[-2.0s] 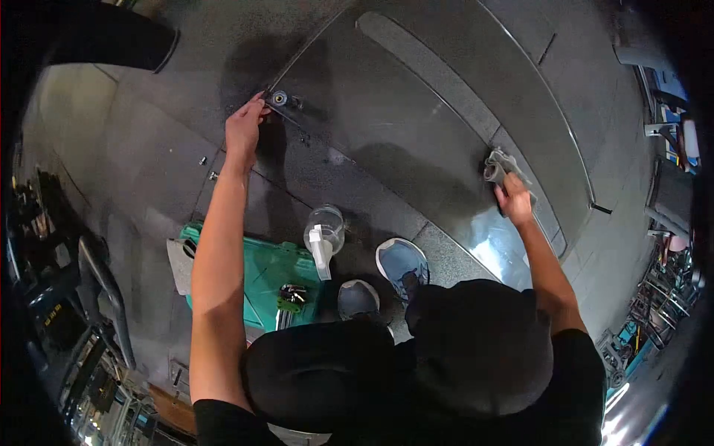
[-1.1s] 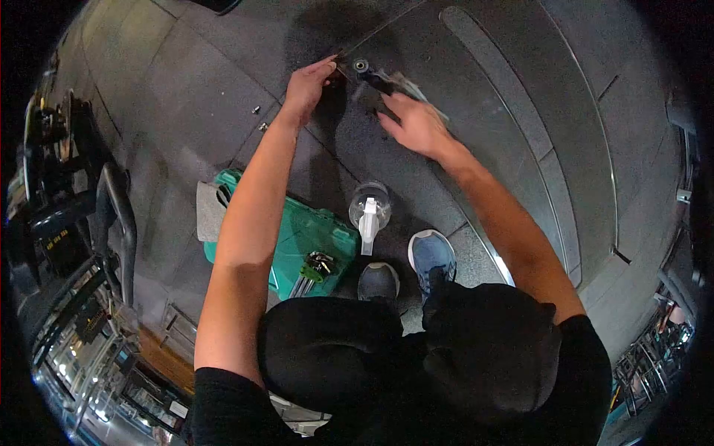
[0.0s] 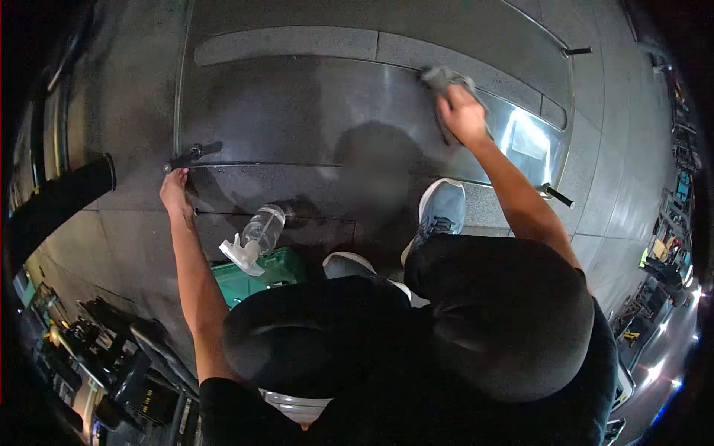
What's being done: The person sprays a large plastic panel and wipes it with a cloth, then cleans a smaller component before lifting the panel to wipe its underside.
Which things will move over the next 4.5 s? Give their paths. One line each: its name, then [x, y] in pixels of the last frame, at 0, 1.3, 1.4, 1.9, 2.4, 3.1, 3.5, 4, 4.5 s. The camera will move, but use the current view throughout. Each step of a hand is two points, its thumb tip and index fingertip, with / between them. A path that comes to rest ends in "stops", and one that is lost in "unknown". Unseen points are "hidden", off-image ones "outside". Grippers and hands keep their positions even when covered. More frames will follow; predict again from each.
large gray slotted plastic panel: [374, 50] [372, 52] [376, 52] [369, 41] [328, 23] [365, 50] [393, 65] [399, 70] [382, 54]
olive-gray cleaning cloth: [448, 89] [461, 88] [429, 78] [226, 66] [184, 54] [310, 24] [509, 74] [563, 133] [517, 126]
right hand: [440, 100]/[446, 89] [460, 103]/[455, 90] [430, 92]/[422, 79] [240, 82]/[231, 75] [202, 47]/[190, 43] [319, 29]/[316, 13] [506, 81]/[507, 66] [567, 122]/[570, 117] [527, 110]/[534, 118]

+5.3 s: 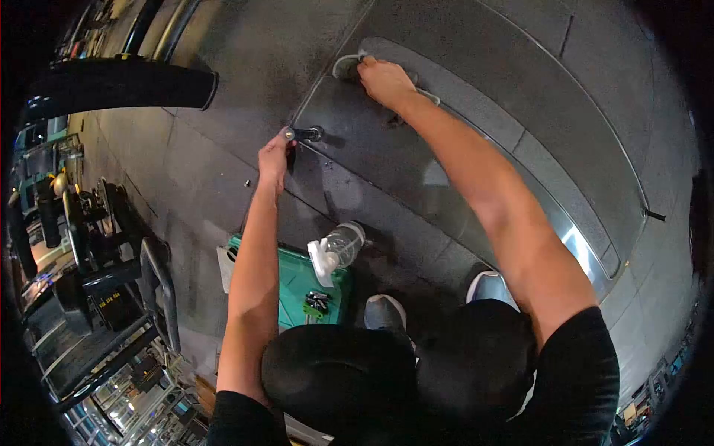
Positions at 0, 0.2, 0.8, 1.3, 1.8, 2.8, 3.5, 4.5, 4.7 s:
large gray slotted plastic panel: [513, 134] [512, 132] [518, 129] [502, 118] [515, 136] [522, 132] [546, 119] [519, 183] [521, 184]
olive-gray cleaning cloth: [359, 69] [336, 57] [461, 225] [568, 322] [540, 348] [549, 355] stops
left hand: [287, 134]/[292, 130] [285, 135]/[291, 130] [287, 133]/[292, 130] [274, 120]/[277, 115] [297, 168]/[288, 158] [357, 177]/[361, 165] unknown
right hand: [368, 78]/[364, 74] [347, 60]/[347, 56] [462, 240]/[453, 215] [567, 320]/[572, 319] [551, 332]/[563, 327] [598, 342]/[604, 340] unknown

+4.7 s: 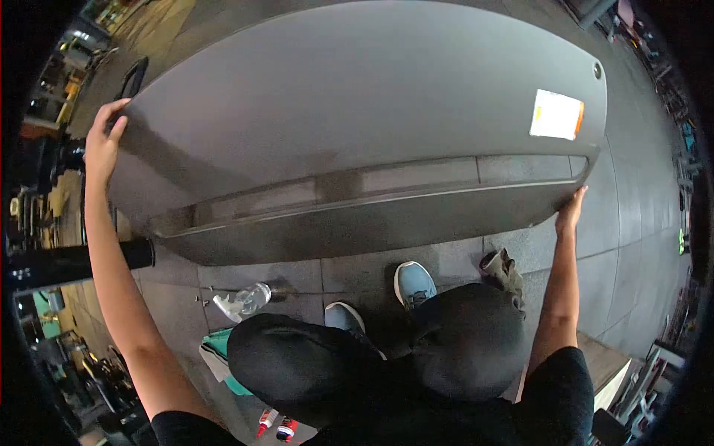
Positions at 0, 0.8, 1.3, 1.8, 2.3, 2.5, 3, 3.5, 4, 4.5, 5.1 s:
large gray slotted plastic panel: [374, 173] [375, 121] [361, 114] [357, 105] stops
olive-gray cleaning cloth: [504, 274] [504, 274] [504, 274] [504, 274] [504, 274] [504, 274] [466, 260] [466, 282] [476, 293] [473, 278] [461, 257]
clear spray bottle with white trigger: [248, 301] [248, 301] [248, 301] [248, 301] [248, 301] [245, 296] [330, 264] [392, 238] [407, 234] [354, 244] [273, 279]
left hand: [124, 118]/[126, 103] [180, 185]/[183, 195] [185, 183]/[192, 190] [168, 225]/[160, 229] [245, 308]/[214, 301] [236, 286]/[221, 278] [336, 238]/[338, 236] [419, 213]/[415, 209] [435, 206]/[431, 208] [365, 219]/[367, 217] [263, 258]/[267, 254]
right hand: [585, 189]/[571, 182] [572, 147]/[564, 153] [548, 120]/[549, 138] [543, 176]/[552, 168] [504, 250]/[516, 239] [495, 251]/[507, 240] [468, 258]/[475, 262] [472, 277]/[469, 278] [480, 289]/[476, 290] [479, 273]/[474, 276] [478, 244]/[474, 243]

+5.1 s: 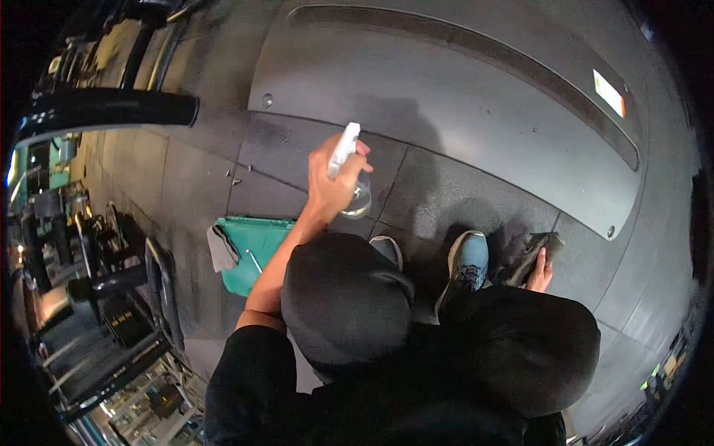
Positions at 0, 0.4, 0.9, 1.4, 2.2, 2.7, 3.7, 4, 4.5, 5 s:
olive-gray cleaning cloth: [531, 255] [520, 238] [468, 185] [523, 140] [535, 146] [540, 156] [548, 155] [568, 170] [567, 95] [494, 162]
clear spray bottle with white trigger: [353, 184] [308, 194] [295, 209] [329, 193] [336, 191] stops
left hand: [357, 155]/[362, 153] [300, 164]/[305, 159] [286, 185]/[289, 175] [326, 186]/[321, 173] [263, 223]/[234, 206] [485, 182]/[484, 175] [513, 177]/[505, 161] [480, 160]/[476, 159] [472, 88]/[523, 105] [423, 99]/[474, 110]
right hand: [544, 251]/[539, 248] [537, 229]/[532, 232] [492, 160]/[497, 157] [543, 128]/[548, 126] [570, 164]/[568, 157] [535, 173]/[544, 173] [549, 159]/[535, 154] [627, 172]/[613, 170] [630, 70]/[588, 56] [519, 139]/[504, 153]

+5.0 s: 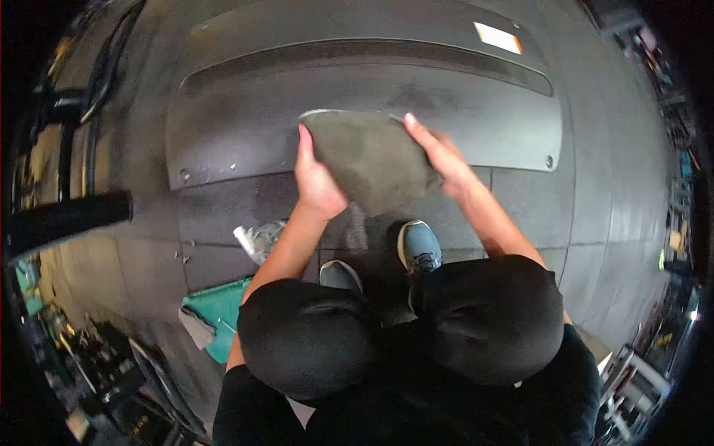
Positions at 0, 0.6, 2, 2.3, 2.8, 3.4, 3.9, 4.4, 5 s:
large gray slotted plastic panel: [366, 54] [366, 54] [379, 59] stops
olive-gray cleaning cloth: [370, 158] [545, 135] [548, 106] [462, 99] [463, 132] [449, 109] [494, 88] [545, 104] [379, 108]
left hand: [301, 127]/[351, 116] [333, 166]/[344, 171] [294, 157]/[305, 159] stops
right hand: [408, 122]/[405, 140] [531, 152]/[541, 147] [546, 112]/[555, 104] [441, 122]/[450, 94] [447, 162]/[449, 129] [424, 138]/[432, 108] [488, 100]/[492, 80] [541, 104]/[550, 95] [351, 135]/[351, 102]

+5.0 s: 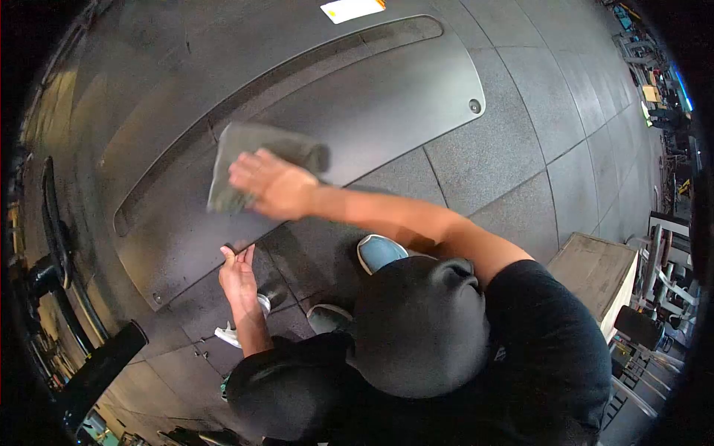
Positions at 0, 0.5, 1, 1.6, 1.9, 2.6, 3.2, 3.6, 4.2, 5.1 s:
large gray slotted plastic panel: [259, 94] [260, 92] [261, 96] [261, 95] [261, 93] [258, 98] [259, 94] [261, 94] [264, 92] [233, 116]
olive-gray cleaning cloth: [262, 165] [432, 70] [314, 137] [456, 100] [450, 108] [382, 147] [403, 134] [287, 195] [458, 105] [287, 104]
right hand: [251, 207]/[234, 176] [423, 88]/[419, 65] [303, 178]/[294, 142] [450, 121]/[451, 95] [433, 134]/[439, 108] [386, 174]/[365, 159] [401, 161]/[386, 148] [294, 227]/[264, 223] [451, 128]/[453, 104] [286, 107]/[286, 92]

